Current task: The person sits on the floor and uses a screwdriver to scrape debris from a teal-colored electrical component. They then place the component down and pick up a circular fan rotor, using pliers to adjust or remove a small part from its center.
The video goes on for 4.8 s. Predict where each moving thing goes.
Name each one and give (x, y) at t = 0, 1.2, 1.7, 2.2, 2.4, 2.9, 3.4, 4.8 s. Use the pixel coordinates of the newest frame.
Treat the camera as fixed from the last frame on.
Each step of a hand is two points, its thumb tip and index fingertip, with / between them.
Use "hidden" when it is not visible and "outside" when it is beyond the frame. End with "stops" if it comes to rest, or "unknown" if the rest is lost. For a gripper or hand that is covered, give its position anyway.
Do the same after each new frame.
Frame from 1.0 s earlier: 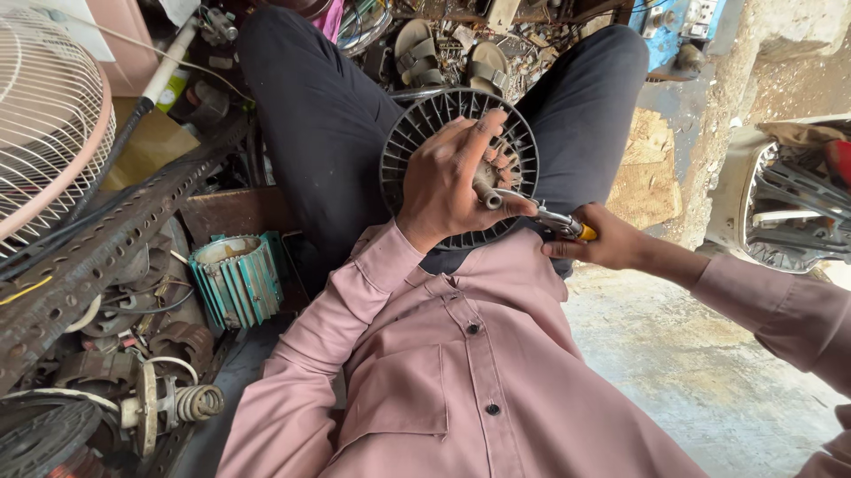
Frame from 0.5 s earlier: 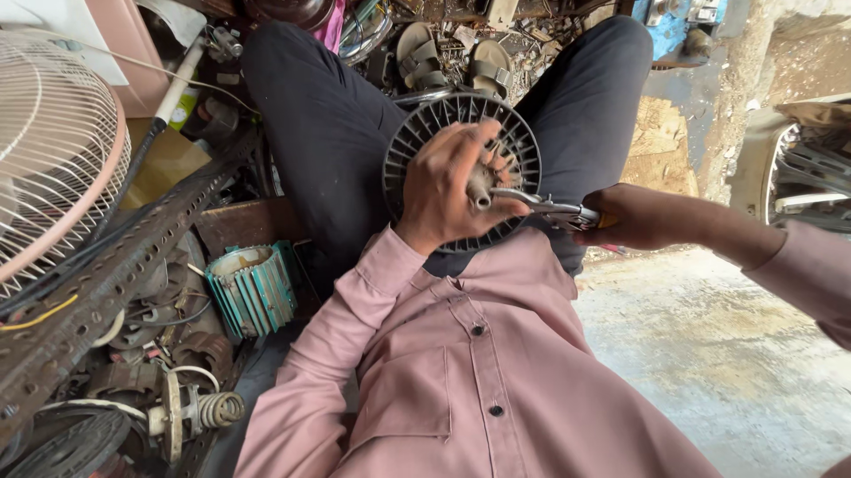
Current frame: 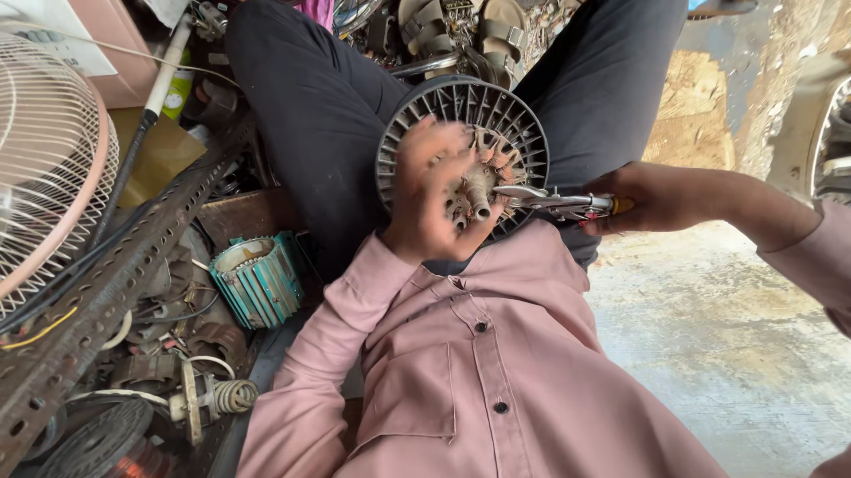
left hand: (501, 205)/(484, 159) (501, 215)/(506, 204) (505, 200)/(505, 193) (495, 212)/(512, 200) (494, 216)/(509, 206) (487, 249)/(484, 225) (481, 212)/(465, 182) (516, 194)/(507, 131)
right hand: (582, 238)/(578, 216) (575, 236)/(588, 229) (572, 235)/(587, 227) (572, 235)/(581, 220) (572, 235)/(577, 218) (597, 235)/(590, 220) (598, 231)/(592, 226) (605, 241)/(589, 226)

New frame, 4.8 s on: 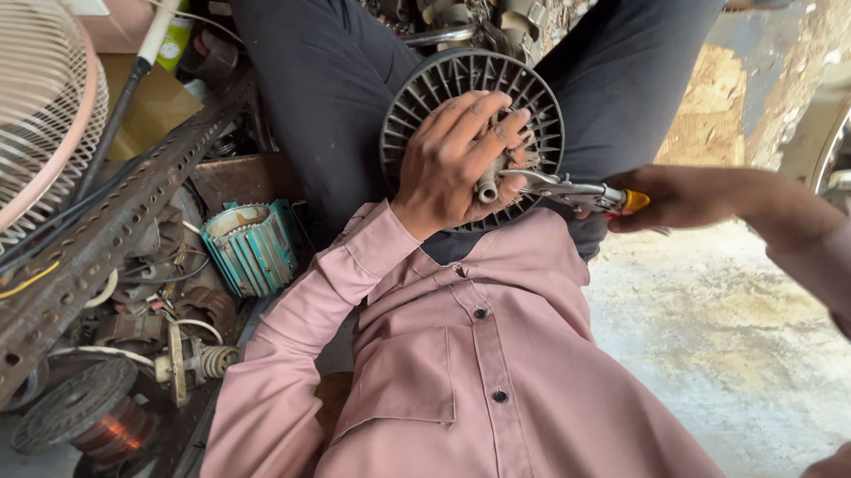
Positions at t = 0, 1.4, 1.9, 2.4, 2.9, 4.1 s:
round black fan rotor with metal hub: (472, 139) (454, 139) (469, 145) (502, 128) (517, 116) (451, 143)
yellow-handled locking pliers: (582, 194) (566, 191) (573, 193) (603, 172) (612, 162) (555, 193)
left hand: (524, 178)/(521, 111) (515, 151)/(505, 78) (518, 153)/(518, 94) (518, 191)/(510, 112) (218, 112)/(154, 76) (516, 166)/(527, 92)
right hand: (607, 234)/(592, 217) (577, 234)/(598, 202) (594, 229)/(600, 217) (623, 207)/(608, 195) (627, 199)/(611, 184) (579, 229)/(568, 212)

